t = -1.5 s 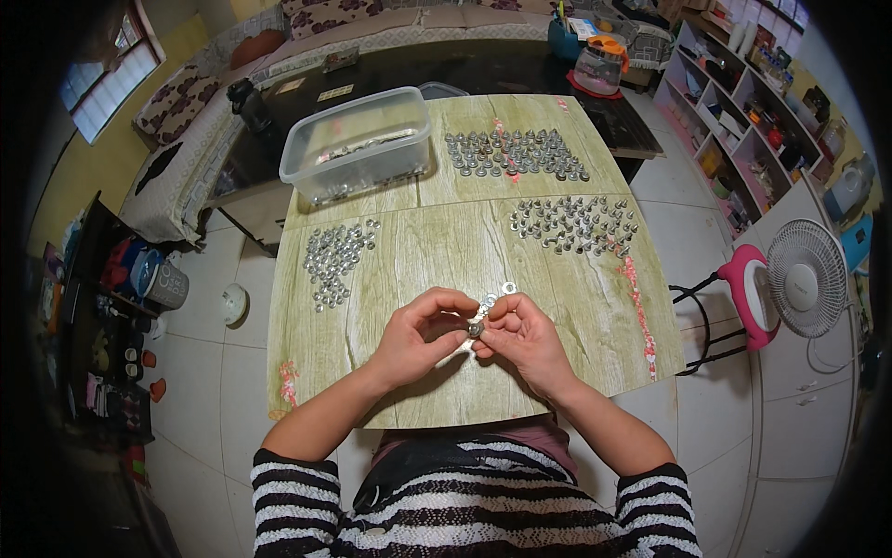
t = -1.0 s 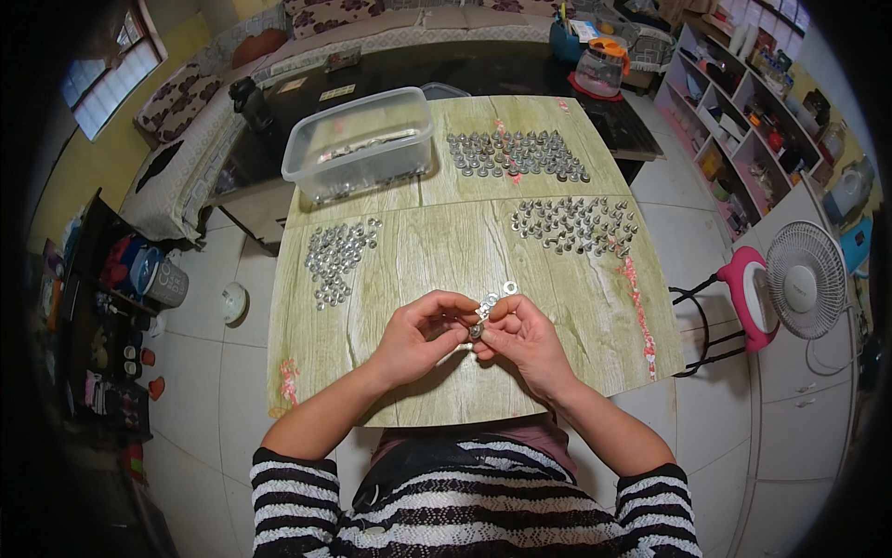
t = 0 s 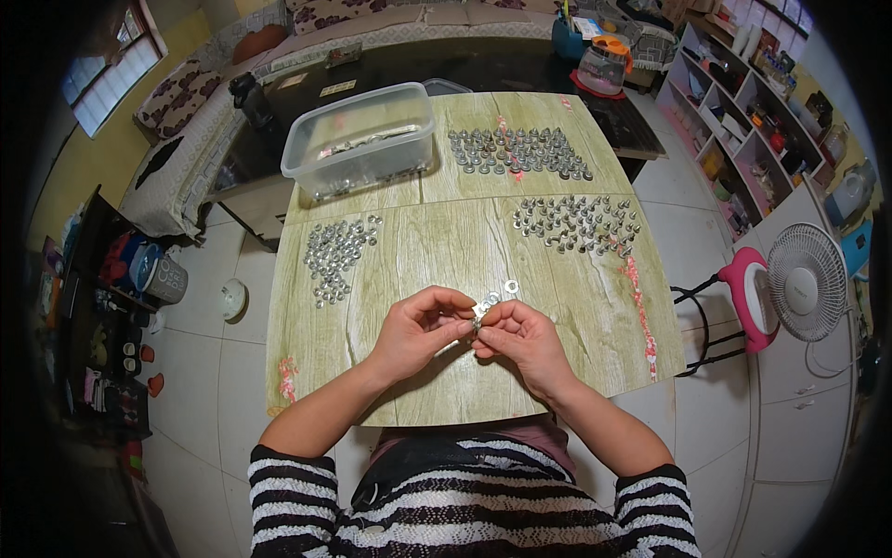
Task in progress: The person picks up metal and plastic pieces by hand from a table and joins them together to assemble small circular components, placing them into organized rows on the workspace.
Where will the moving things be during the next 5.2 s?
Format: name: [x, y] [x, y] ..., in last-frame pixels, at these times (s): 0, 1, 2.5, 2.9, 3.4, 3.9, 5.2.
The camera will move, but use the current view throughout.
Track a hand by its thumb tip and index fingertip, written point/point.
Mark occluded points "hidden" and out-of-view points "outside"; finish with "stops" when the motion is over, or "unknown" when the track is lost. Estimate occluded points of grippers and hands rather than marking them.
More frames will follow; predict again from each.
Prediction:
round metal button assembly: [475, 325] [474, 330] [475, 331] [475, 332] [477, 330] [476, 337] [554, 166]
left hand: [469, 327]/[469, 305] [469, 335]/[473, 307] [469, 335]/[473, 309] [470, 334]/[474, 310] [470, 333]/[472, 310] [468, 341]/[469, 323] [545, 171]/[548, 159]
right hand: [486, 328]/[484, 322] [486, 330]/[478, 327] [487, 330]/[479, 329] [487, 329]/[479, 329] [485, 329]/[480, 328] [485, 332]/[477, 337] [504, 362]/[505, 354]

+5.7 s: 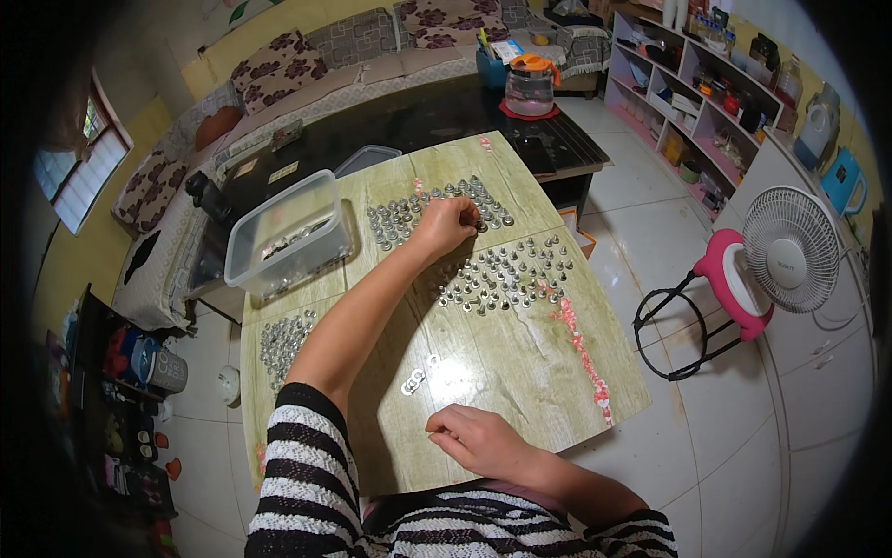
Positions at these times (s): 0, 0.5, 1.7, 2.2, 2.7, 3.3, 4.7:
small metal stud: hidden hidden [563, 280] [556, 307] [477, 381] [409, 384] [402, 378]
flat silver washer: [433, 361] [433, 361] [433, 361] [433, 361] [434, 363] [400, 388] [393, 381]
left hand: [472, 231]/[472, 218] [469, 227]/[470, 212] [366, 399]/[365, 391] [407, 370]/[405, 358] [437, 362]/[434, 353] [404, 386]/[410, 374] [327, 339]/[326, 329]
right hand: [438, 437]/[439, 431] [438, 435]/[440, 429] [567, 290]/[571, 279] [563, 305]/[567, 303] [482, 387]/[481, 375] [412, 387]/[416, 382] [413, 377]/[409, 369]

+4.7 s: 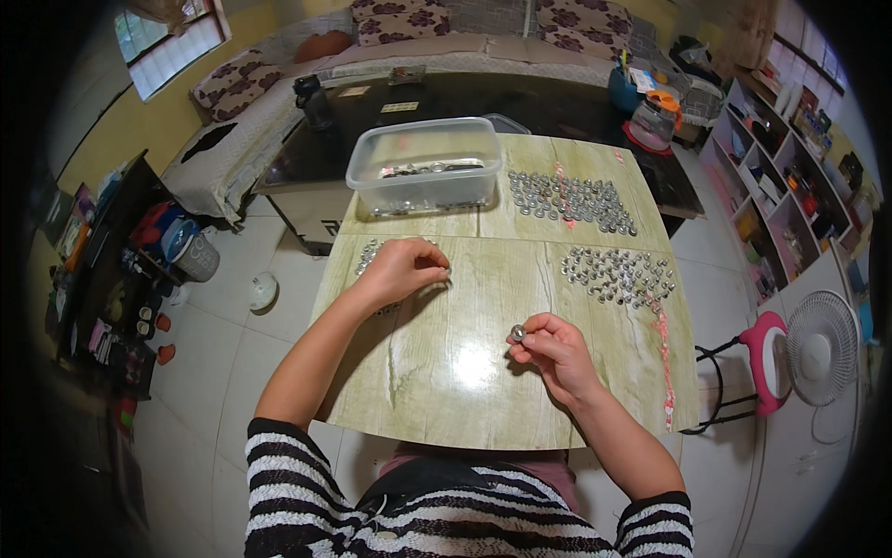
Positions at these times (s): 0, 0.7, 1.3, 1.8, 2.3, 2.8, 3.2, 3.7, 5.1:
small shiny round cap: [447, 282] [504, 338] stops
left hand: [441, 275]/[441, 265] [499, 334]/[503, 326] [496, 341]/[499, 331] [496, 339]/[501, 329] [497, 339]/[502, 328] [497, 337]/[500, 327] [497, 338]/[503, 328] [499, 341]/[500, 328] [494, 346]/[499, 332]
right hand: [529, 336]/[526, 328] [518, 340]/[517, 334] [517, 340]/[514, 333] [517, 338]/[514, 333] [518, 334]/[512, 332] [518, 335]/[515, 334] [518, 337]/[515, 334] [516, 338]/[512, 335] [514, 336]/[503, 342]

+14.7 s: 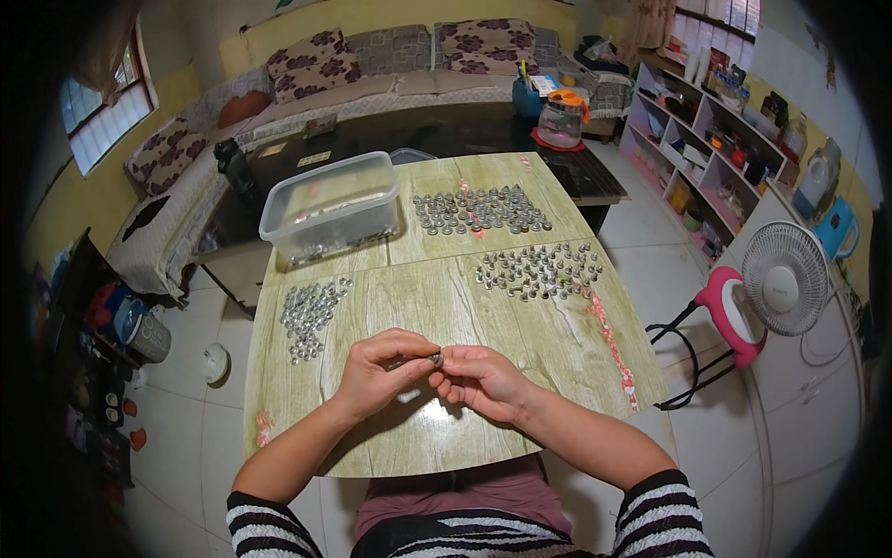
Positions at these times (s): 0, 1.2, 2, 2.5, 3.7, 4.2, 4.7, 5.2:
small metal stud: [438, 360] [472, 245] [502, 229] stops
flat silver washer: [438, 360] [472, 245] [502, 229] stops
small shiny round cap: [436, 360] [472, 245] [502, 229] stops
small metal stud: hidden hidden hidden hidden [585, 287] [533, 349] [463, 360] [438, 357]
flat silver washer: hidden hidden hidden hidden [461, 348] [460, 350] [454, 360] [435, 358]
left hand: [428, 366]/[432, 350] [467, 247]/[463, 239] [498, 229]/[496, 223] [475, 241]/[472, 231] [424, 352]/[425, 341] [460, 353]/[457, 340] [444, 356]/[444, 348] [431, 351]/[433, 342]

